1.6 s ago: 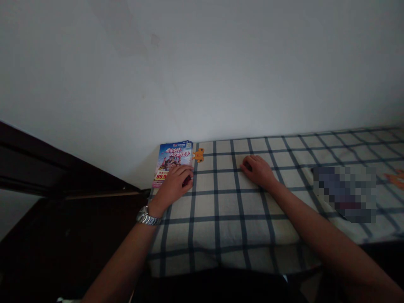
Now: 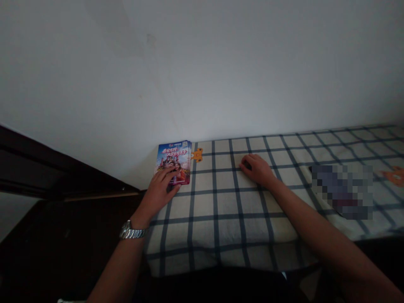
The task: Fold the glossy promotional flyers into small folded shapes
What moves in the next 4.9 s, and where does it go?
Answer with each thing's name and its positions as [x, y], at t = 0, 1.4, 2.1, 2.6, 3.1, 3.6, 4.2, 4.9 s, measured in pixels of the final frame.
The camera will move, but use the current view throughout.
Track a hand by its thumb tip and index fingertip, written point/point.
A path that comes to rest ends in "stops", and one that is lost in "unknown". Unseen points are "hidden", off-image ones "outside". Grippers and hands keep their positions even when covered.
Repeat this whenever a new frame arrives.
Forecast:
glossy promotional flyer: [172, 164] [177, 162] [226, 163] [226, 167] [228, 172] stops
left hand: [179, 184]/[179, 173] [180, 177]/[181, 173] [230, 183]/[232, 181] [232, 185]/[233, 182] [220, 174]/[220, 161] [221, 175]/[220, 162] [227, 190]/[231, 176] [227, 192]/[231, 175]
right hand: [242, 165]/[243, 166] [243, 165]/[244, 166] [246, 160]/[245, 159] [239, 171]/[235, 160] [241, 175]/[237, 164] [239, 177]/[234, 162] [240, 176]/[235, 162] [242, 179]/[237, 165]

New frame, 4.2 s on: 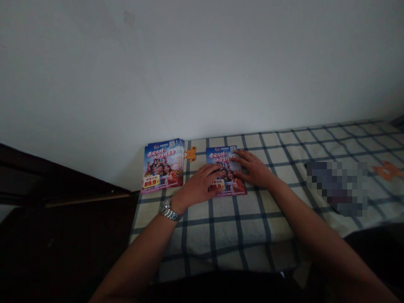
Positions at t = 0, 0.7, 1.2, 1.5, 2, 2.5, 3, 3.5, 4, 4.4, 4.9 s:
left hand: [222, 189]/[227, 175] [223, 191]/[227, 174] [225, 202]/[228, 180] [224, 196]/[227, 183] [221, 183]/[223, 182] [219, 175]/[220, 175] [222, 181]/[221, 174] [217, 176]/[216, 170] [217, 177]/[218, 170] [217, 176]/[219, 169] [214, 174]/[215, 164]
right hand: [235, 174]/[231, 160] [238, 177]/[232, 164] [237, 177]/[232, 163] [238, 178]/[232, 164] [239, 170]/[232, 164] [237, 177]/[231, 168] [236, 176]/[233, 173] [236, 173]/[233, 171] [235, 174]/[234, 169] [235, 173]/[235, 169] [235, 173]/[232, 166]

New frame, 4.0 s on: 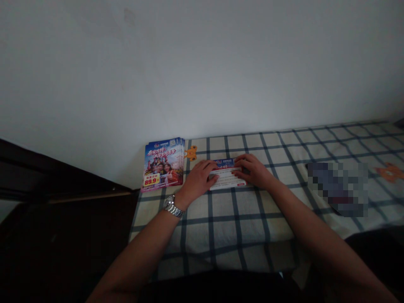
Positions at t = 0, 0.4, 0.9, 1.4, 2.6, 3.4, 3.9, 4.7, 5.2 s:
left hand: [217, 176]/[219, 169] [217, 175]/[219, 168] [214, 173]/[216, 164] [214, 172]/[214, 164] [215, 171]/[214, 166] [214, 171]/[214, 166] [214, 170]/[214, 166] [214, 170]/[213, 165] [214, 170]/[213, 163]

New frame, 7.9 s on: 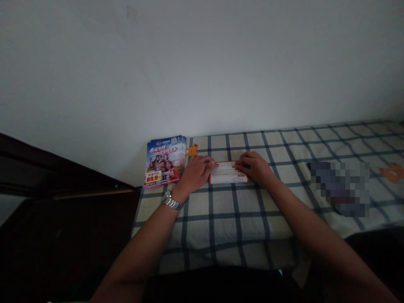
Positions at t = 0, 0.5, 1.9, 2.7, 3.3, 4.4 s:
left hand: [214, 163]/[218, 167] [222, 175]/[224, 170] [223, 178]/[226, 169] [224, 179]/[225, 170] [224, 179]/[225, 170] [227, 184]/[226, 169]
right hand: [237, 167]/[236, 166] [237, 166]/[236, 166] [234, 172]/[234, 168] [229, 179]/[234, 169] [229, 183]/[233, 168] [230, 183]/[233, 167]

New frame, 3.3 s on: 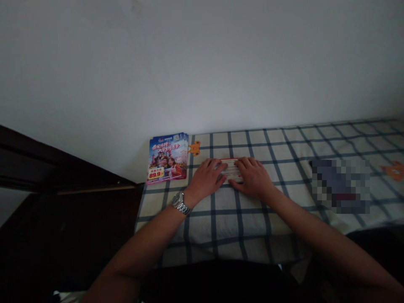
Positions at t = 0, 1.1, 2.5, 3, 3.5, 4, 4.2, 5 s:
left hand: [226, 176]/[227, 167] [229, 180]/[227, 166] [226, 181]/[227, 166] [226, 181]/[227, 165] [225, 182]/[227, 165] [226, 182]/[227, 165] [225, 180]/[226, 165] [220, 169]/[220, 164]
right hand: [231, 180]/[234, 165] [231, 180]/[234, 165] [234, 179]/[235, 164] [234, 180]/[235, 165] [235, 180]/[235, 165] [235, 180]/[235, 163] [235, 180]/[235, 164] [239, 173]/[233, 166]

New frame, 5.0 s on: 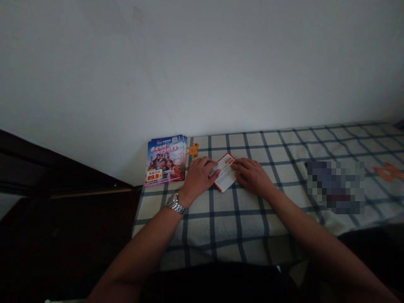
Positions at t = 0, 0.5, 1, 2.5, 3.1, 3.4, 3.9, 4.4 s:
left hand: [219, 171]/[218, 166] [225, 180]/[228, 176] [222, 176]/[224, 168] [223, 179]/[225, 171] [223, 180]/[232, 171] [229, 183]/[234, 174] stops
right hand: [237, 175]/[231, 168] [238, 174]/[229, 167] [234, 165]/[225, 160] [233, 169]/[227, 167] [235, 168]/[228, 167] [234, 169]/[230, 168] [235, 170]/[232, 170] [236, 166]/[234, 167]

